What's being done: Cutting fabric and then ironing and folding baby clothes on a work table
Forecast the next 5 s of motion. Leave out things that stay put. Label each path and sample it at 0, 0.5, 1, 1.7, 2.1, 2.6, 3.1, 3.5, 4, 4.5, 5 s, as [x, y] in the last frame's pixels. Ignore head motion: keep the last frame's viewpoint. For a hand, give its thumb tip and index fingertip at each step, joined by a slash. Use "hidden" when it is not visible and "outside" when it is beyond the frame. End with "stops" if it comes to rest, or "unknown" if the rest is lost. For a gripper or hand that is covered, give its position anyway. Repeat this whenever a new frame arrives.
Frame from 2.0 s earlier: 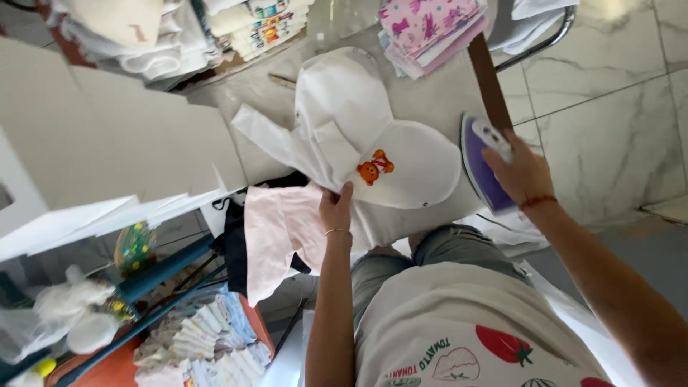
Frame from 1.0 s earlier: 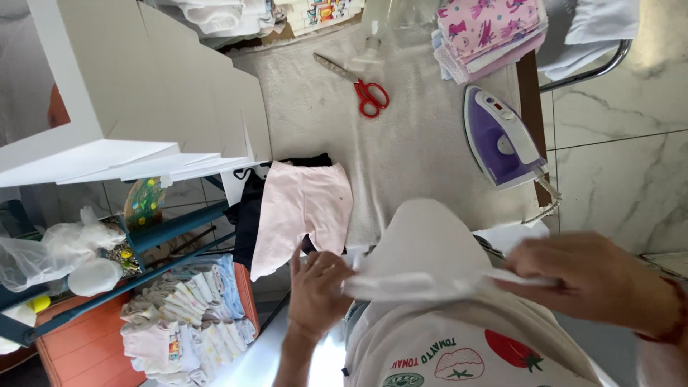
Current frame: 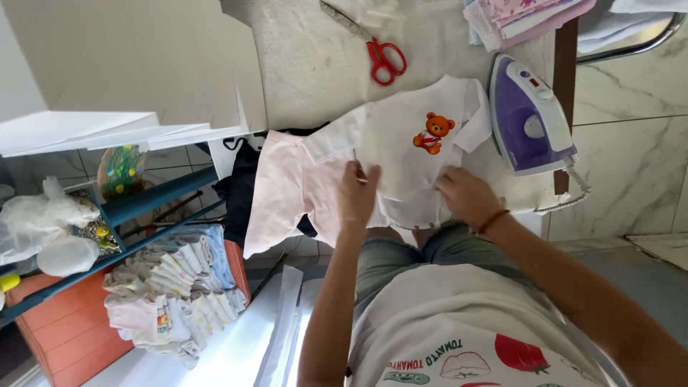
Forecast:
left hand: [380, 169]/[368, 173] [429, 219]/[425, 183] [378, 168]/[368, 162] [406, 177]/[406, 181] [398, 175]/[385, 166] [402, 175]/[395, 172] [406, 179]/[399, 173] [404, 179]/[398, 171] [400, 176]/[393, 172] [407, 163]/[404, 152] [396, 164]/[397, 174]
right hand: [439, 187]/[441, 187] [430, 167]/[409, 156] [420, 159]/[420, 168] [414, 177]/[418, 177] [398, 173]/[402, 175] [404, 170]/[407, 169] [417, 170]/[412, 169] [409, 166]/[406, 171] [402, 171]/[412, 173] [410, 174]/[411, 176] [412, 166]/[409, 154]

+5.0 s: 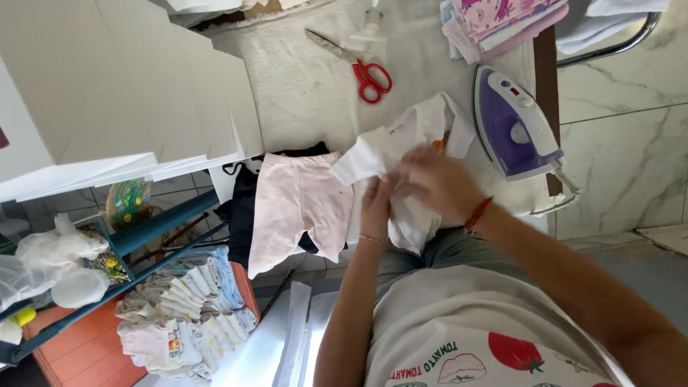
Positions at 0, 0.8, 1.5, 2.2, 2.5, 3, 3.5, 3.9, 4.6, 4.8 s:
white baby bodysuit with bear print: [406, 156] [394, 132] [380, 121] [390, 143] [391, 145] [389, 142] stops
left hand: [386, 180]/[388, 189] [320, 267]/[322, 240] [337, 173]/[316, 148] [371, 201]/[363, 202] [391, 226]/[381, 234] [399, 220]/[392, 220] [394, 218]/[386, 216] [393, 218]/[386, 216] [390, 221]/[382, 213] [374, 212]/[370, 204]
right hand: [400, 182]/[396, 171] [536, 183]/[545, 205] [435, 126]/[439, 114] [443, 166]/[448, 162] [423, 237]/[415, 216] [411, 204]/[413, 206] [406, 205]/[415, 202] [414, 210]/[412, 195] [397, 208]/[401, 205] [392, 209]/[401, 203]

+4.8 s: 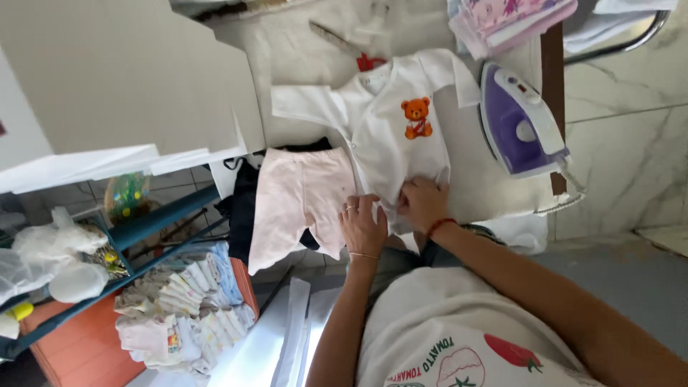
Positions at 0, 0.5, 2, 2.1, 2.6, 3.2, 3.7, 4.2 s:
white baby bodysuit with bear print: [396, 134] [396, 135] [406, 136] [398, 142] [399, 163] [398, 149] [394, 152] [387, 147]
left hand: [380, 209]/[377, 200] [375, 193]/[374, 183] [344, 122]/[347, 120] [329, 130]/[348, 122] [376, 244]/[378, 248] [440, 198]/[433, 175] [409, 201]/[393, 189] [421, 211]/[425, 196]
right hand: [398, 206]/[407, 200] [451, 151]/[448, 146] [467, 62]/[464, 69] [473, 60]/[480, 56] [539, 151]/[517, 149] [485, 181]/[475, 167] [451, 202]/[444, 204] [457, 179]/[449, 177]

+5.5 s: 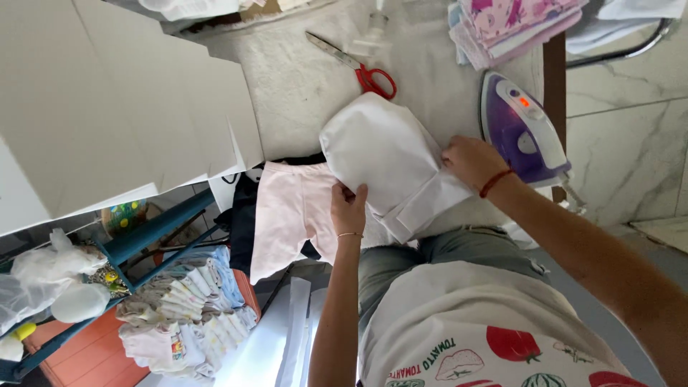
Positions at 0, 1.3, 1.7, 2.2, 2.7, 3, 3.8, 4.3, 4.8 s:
white baby bodysuit with bear print: [391, 163] [398, 162] [407, 166] [398, 161] [400, 161] [412, 162] [407, 168] stops
left hand: [364, 187]/[351, 187] [368, 158]/[345, 162] [384, 177]/[370, 162] [361, 158]/[341, 154] [364, 152]/[345, 138] [362, 162]/[361, 150] [385, 217]/[405, 185] [389, 207]/[372, 167] [356, 162]/[345, 160]
right hand: [446, 159]/[455, 162] [395, 118]/[412, 93] [417, 129]/[407, 110] [429, 143]/[434, 144] [393, 128]/[402, 96] [420, 125]/[412, 106] [431, 159]/[422, 160] [425, 179]/[407, 170] [427, 121]/[420, 107]

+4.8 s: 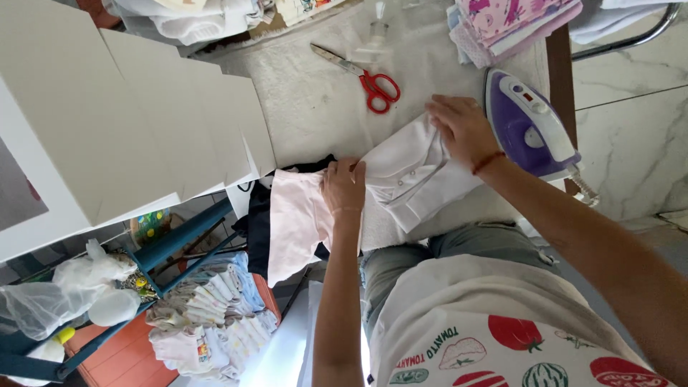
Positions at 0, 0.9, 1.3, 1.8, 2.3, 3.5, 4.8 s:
white baby bodysuit with bear print: [412, 172] [407, 168] [407, 163] [398, 156] [406, 158] hidden hidden
light pink baby pants: [302, 220] [302, 220] [302, 220] [302, 220] [302, 220] [301, 222] [340, 352]
left hand: [364, 164]/[354, 163] [417, 214]/[419, 206] [374, 169]/[376, 168] [368, 172]/[350, 173] [378, 176]/[364, 171] [349, 223]/[348, 222] [308, 327]/[323, 327]
right hand: [430, 121]/[423, 108] [450, 195]/[432, 190] [437, 172]/[423, 141] [419, 126]/[436, 115] [425, 128]/[441, 115] outside [377, 340]/[362, 324]

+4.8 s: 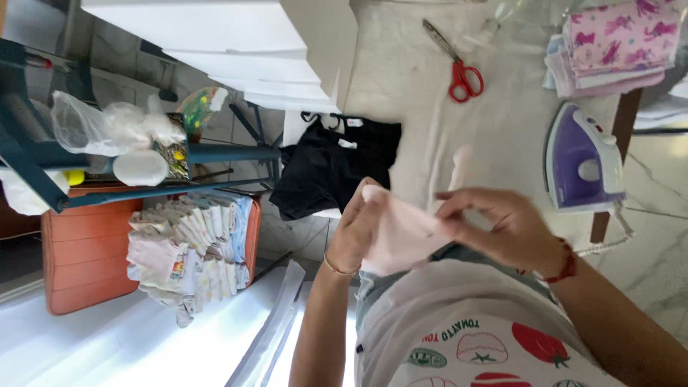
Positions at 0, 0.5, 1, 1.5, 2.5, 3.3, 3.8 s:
light pink baby pants: [406, 228] [472, 246] [479, 261] [478, 252] [507, 255] [472, 162] [461, 172]
left hand: [379, 202]/[386, 212] [450, 237]/[421, 244] [458, 252]/[430, 261] [457, 244]/[430, 253] [442, 212]/[423, 216] [395, 183]/[401, 185] [412, 190]/[412, 173]
right hand: [445, 230]/[433, 214] [514, 235]/[517, 230] [507, 251]/[504, 243] [502, 246]/[501, 238] [551, 273]/[557, 276] [560, 239]/[549, 230] [507, 239]/[506, 232]

